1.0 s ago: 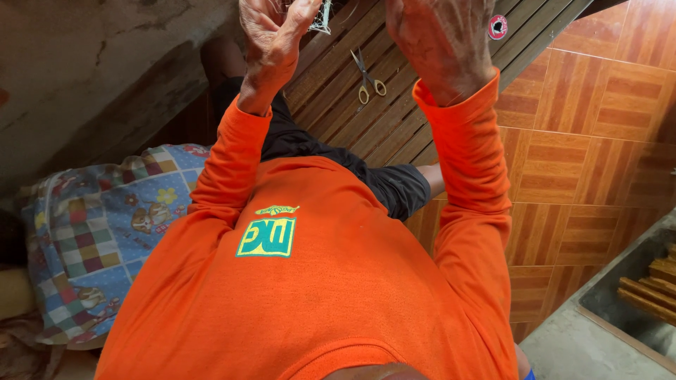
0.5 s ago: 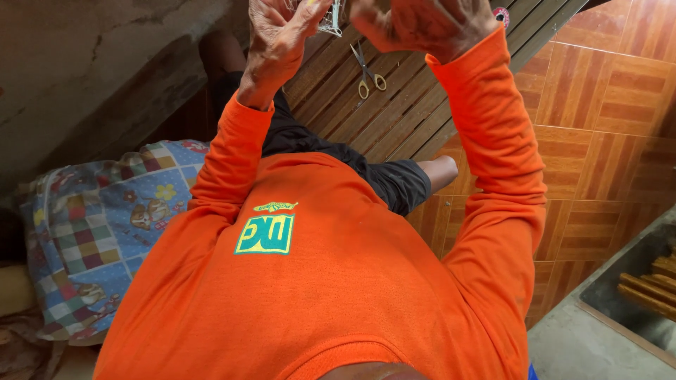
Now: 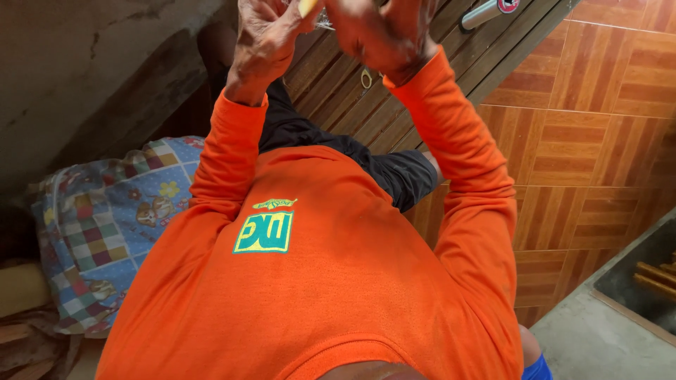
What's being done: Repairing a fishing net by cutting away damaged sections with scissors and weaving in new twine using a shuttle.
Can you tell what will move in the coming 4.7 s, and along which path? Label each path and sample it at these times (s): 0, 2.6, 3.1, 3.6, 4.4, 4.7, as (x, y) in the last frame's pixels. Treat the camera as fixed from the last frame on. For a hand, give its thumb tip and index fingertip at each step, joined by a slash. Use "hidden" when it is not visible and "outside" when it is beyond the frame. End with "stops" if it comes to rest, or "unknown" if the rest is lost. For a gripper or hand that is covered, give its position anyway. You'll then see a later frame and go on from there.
yellow-orange netting shuttle: hidden (289, 104) (299, 104) (377, 49) (340, 1) outside
white mesh fishing net: (323, 20) hidden (325, 17) (322, 12) (316, 3) (319, 2)

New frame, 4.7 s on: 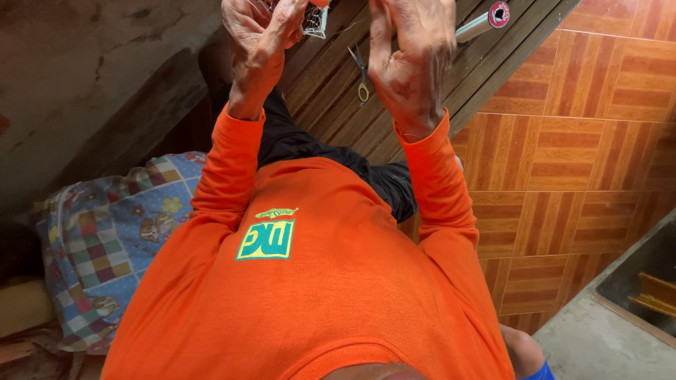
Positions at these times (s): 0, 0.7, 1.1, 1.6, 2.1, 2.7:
yellow-orange netting shuttle: (319, 2) (327, 6) (331, 10) (432, 58) (461, 99) (410, 76)
white mesh fishing net: (315, 21) (321, 25) (332, 24) (329, 21) (331, 28) (320, 28)
left hand: outside/(295, 29) (312, 2)/(327, 13) (322, 8)/(322, 14) (305, 2)/outside (305, 9)/(307, 21) (289, 7)/(284, 33)
right hand: (381, 3)/outside (371, 8)/outside (341, 25)/outside (454, 66)/(445, 49) (507, 120)/(491, 109) (390, 78)/(379, 58)

